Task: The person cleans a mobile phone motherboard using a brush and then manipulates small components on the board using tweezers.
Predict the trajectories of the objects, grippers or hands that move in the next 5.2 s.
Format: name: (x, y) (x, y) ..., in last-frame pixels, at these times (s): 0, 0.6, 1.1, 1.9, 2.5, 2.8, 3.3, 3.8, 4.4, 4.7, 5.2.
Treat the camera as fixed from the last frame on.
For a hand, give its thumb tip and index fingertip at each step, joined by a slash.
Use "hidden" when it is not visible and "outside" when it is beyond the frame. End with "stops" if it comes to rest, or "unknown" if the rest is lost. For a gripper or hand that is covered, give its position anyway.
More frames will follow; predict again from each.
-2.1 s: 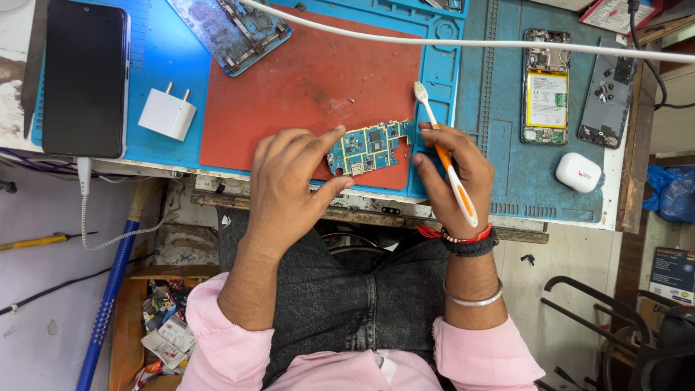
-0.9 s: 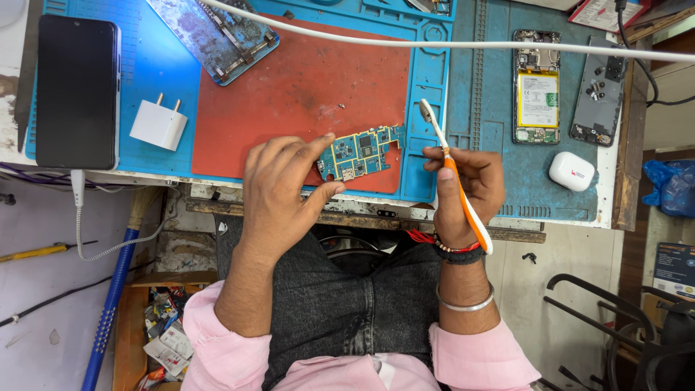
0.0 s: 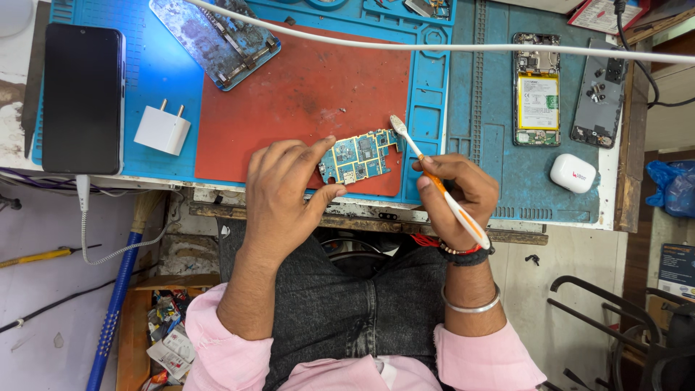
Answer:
orange and white toothbrush: (437, 181) (445, 172) (448, 173) (440, 171) (441, 174) (447, 173) (426, 211) (389, 216) (389, 220) (382, 204) (375, 206)
left hand: (350, 192)/(331, 138) (253, 142)/(140, 96) (271, 152)/(165, 98) (354, 174)/(334, 110) (156, 143)/(71, 101) (156, 139)/(74, 106) (357, 174)/(342, 121) (347, 173)/(345, 122) (347, 172)/(339, 123) (341, 172)/(337, 115) (341, 171)/(339, 124)
right hand: (423, 176)/(425, 168) (418, 173)/(423, 154) (426, 172)/(428, 153) (419, 168)/(420, 148) (420, 169)/(422, 150) (427, 168)/(428, 148) (421, 206)/(422, 189) (385, 210)/(386, 196) (380, 215)/(382, 207) (371, 202)/(376, 192) (361, 202)/(368, 185)

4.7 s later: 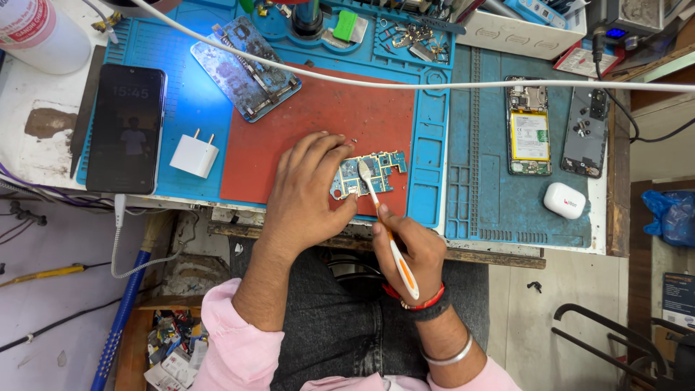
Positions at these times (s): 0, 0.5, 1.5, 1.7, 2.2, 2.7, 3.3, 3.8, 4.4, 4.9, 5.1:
blue phone motherboard: (367, 175) (368, 174) (368, 174) (367, 175) (367, 175) (372, 174) (366, 173) (361, 156) (355, 153) stops
orange and white toothbrush: (388, 227) (382, 228) (386, 242) (385, 249) (384, 248) (384, 239) (385, 234) (426, 204) (393, 199) stops
left hand: (351, 198)/(348, 148) (351, 197)/(350, 155) (367, 177)/(350, 157) (365, 178)/(348, 158) (361, 176)/(348, 156) (356, 197)/(352, 158) (354, 195)/(346, 153) (361, 188)/(336, 150) (347, 192)/(335, 126) stops
right hand: (378, 225)/(383, 216) (369, 224)/(375, 209) (375, 238)/(379, 221) (373, 243)/(379, 226) (372, 238)/(377, 224) (375, 233)/(378, 216) (376, 232)/(380, 218) (419, 203)/(418, 187) (401, 201)/(395, 193) (405, 200)/(400, 197) (404, 202)/(398, 198)

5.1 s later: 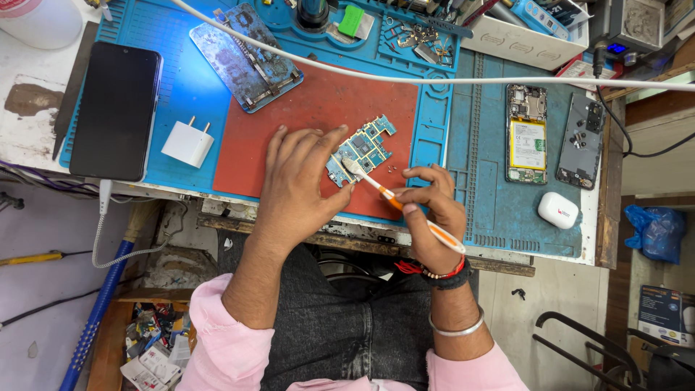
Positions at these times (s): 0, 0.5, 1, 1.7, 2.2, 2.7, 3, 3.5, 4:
blue phone motherboard: (361, 151) (361, 151) (367, 142) (412, 126) (379, 163) (373, 161) stops
orange and white toothbrush: (399, 204) (397, 201) (386, 203) (456, 172) (435, 188) (418, 197) (418, 200) (424, 208) (420, 207)
left hand: (350, 189)/(343, 127) (349, 189)/(344, 128) (350, 189)/(336, 128) (410, 159)/(381, 97) (356, 184)/(342, 151) (371, 183)/(341, 143) stops
right hand: (406, 204)/(400, 200) (403, 199)/(396, 196) (393, 204)/(385, 196) (459, 177)/(463, 164) (434, 192)/(435, 178) (419, 199)/(418, 191) (420, 202)/(419, 195) (427, 209)/(423, 204) (420, 204)/(418, 202)

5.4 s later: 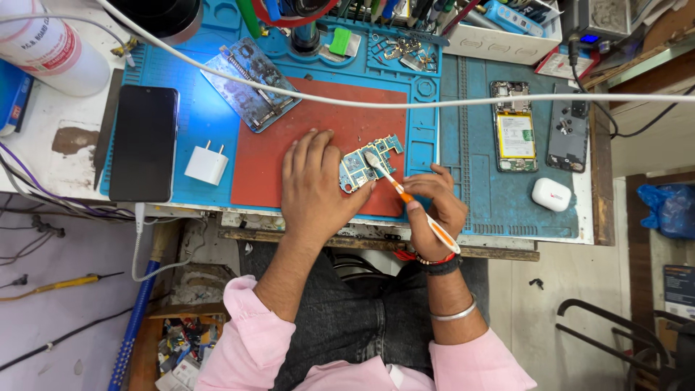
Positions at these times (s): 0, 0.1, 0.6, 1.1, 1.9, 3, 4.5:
orange and white toothbrush: (410, 201) (414, 197) (424, 188) (425, 188) (423, 190) (418, 202) (423, 196)
left hand: (368, 183)/(338, 150) (369, 185)/(340, 154) (373, 187)/(341, 153) (385, 179)/(368, 135) (384, 183)/(368, 139) (378, 185)/(362, 149) (377, 184)/(360, 148)
right hand: (408, 198)/(406, 189) (415, 195)/(413, 186) (421, 187)/(423, 174) (420, 185)/(422, 173) (419, 188)/(422, 177) (414, 191)/(415, 191) (424, 185)/(419, 180)

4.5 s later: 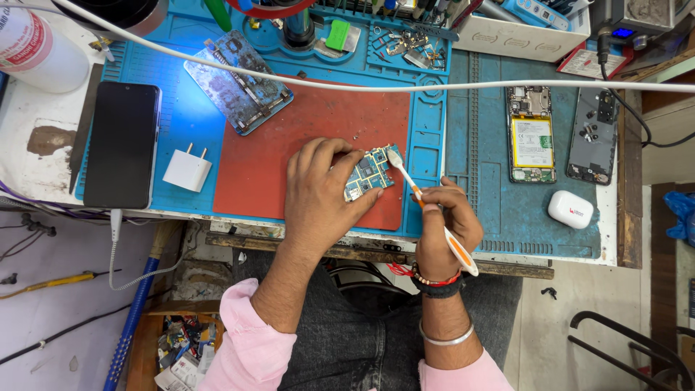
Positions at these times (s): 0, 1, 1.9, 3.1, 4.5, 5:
orange and white toothbrush: (429, 210) (431, 211) (441, 181) stops
metal tweezers: hidden hidden hidden (429, 187) (404, 197) (386, 215)
left hand: (378, 195)/(361, 156) (380, 194)/(362, 156) (346, 203)/(328, 159) (343, 203)/(325, 161) stops
right hand: (430, 199)/(425, 194) (432, 203)/(428, 198) (471, 171)/(448, 144) (433, 190)/(425, 179) (399, 190)/(393, 184) (383, 213)/(383, 203)

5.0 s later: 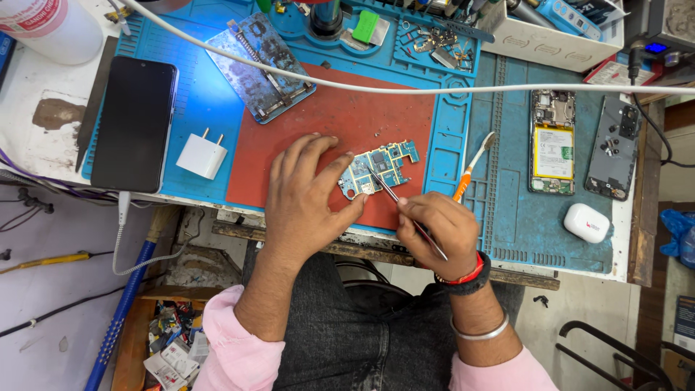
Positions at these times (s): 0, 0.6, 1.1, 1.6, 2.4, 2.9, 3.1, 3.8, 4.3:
right hand: (404, 212)/(406, 202) (401, 219)/(398, 210) (395, 217)/(392, 204) stops

